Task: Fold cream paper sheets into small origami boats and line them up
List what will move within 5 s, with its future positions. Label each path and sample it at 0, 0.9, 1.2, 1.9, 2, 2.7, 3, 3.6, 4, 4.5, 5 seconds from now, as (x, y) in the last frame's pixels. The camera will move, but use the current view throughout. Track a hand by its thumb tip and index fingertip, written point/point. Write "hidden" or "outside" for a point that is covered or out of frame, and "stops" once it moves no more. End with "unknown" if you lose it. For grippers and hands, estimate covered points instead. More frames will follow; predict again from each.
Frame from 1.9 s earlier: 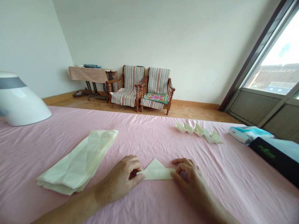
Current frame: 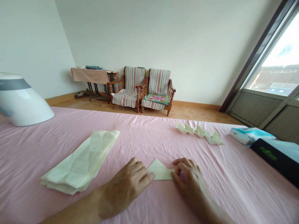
cream paper sheet folded into a triangle: (158, 171) (158, 169) (157, 168) (157, 171) (157, 171) (158, 170) (158, 172) (160, 176) stops
left hand: (147, 181)/(154, 181) (154, 195)/(165, 179) (153, 193)/(161, 177) (148, 182)/(145, 186) (147, 181)/(144, 187) (147, 183)/(153, 173) (149, 182)/(151, 186) (152, 191)/(161, 182) (152, 188)/(159, 184) (148, 187)/(156, 188) (148, 187)/(156, 188)
right hand: (175, 171)/(176, 178) (174, 186)/(162, 182) (168, 190)/(156, 178) (175, 183)/(168, 179) (177, 183)/(170, 178) (174, 180)/(168, 166) (171, 186)/(170, 185) (175, 178)/(177, 161) (174, 178)/(173, 164) (174, 178)/(176, 177) (175, 179)/(168, 177)

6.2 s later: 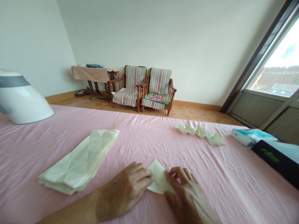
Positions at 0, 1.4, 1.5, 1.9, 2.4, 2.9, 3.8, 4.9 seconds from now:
cream paper sheet folded into a triangle: (158, 178) (154, 179) (154, 179) (154, 178) (154, 178) (154, 179) (156, 172) (155, 172)
left hand: (148, 186)/(158, 187) (137, 180)/(137, 175) (137, 181)/(137, 176) (136, 183)/(146, 177) (143, 190)/(146, 177) (146, 205)/(147, 192) (142, 179)/(144, 187) (141, 177)/(147, 185)
right hand: (171, 190)/(164, 177) (172, 193)/(166, 181) (172, 193)/(165, 181) (172, 192)/(165, 181) (173, 193)/(166, 180) (168, 199)/(164, 182) (173, 180)/(172, 186) (175, 179)/(164, 176)

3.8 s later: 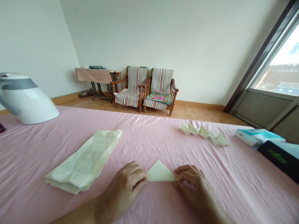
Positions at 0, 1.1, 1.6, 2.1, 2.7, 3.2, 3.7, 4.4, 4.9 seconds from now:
cream paper sheet folded into a triangle: (159, 172) (158, 172) (158, 172) (156, 179) (156, 184) (163, 183) stops
left hand: (145, 179)/(147, 187) (145, 177)/(150, 185) (144, 183)/(150, 185) (143, 169)/(146, 175) (143, 173)/(149, 173) (153, 199)/(166, 190) (155, 202)/(170, 188) stops
right hand: (176, 181)/(175, 187) (178, 179)/(167, 176) (169, 183)/(163, 175) (174, 178)/(168, 178) (170, 176)/(167, 181) (182, 187)/(170, 176) (179, 182)/(174, 184) (173, 179)/(173, 185) (175, 177)/(174, 179)

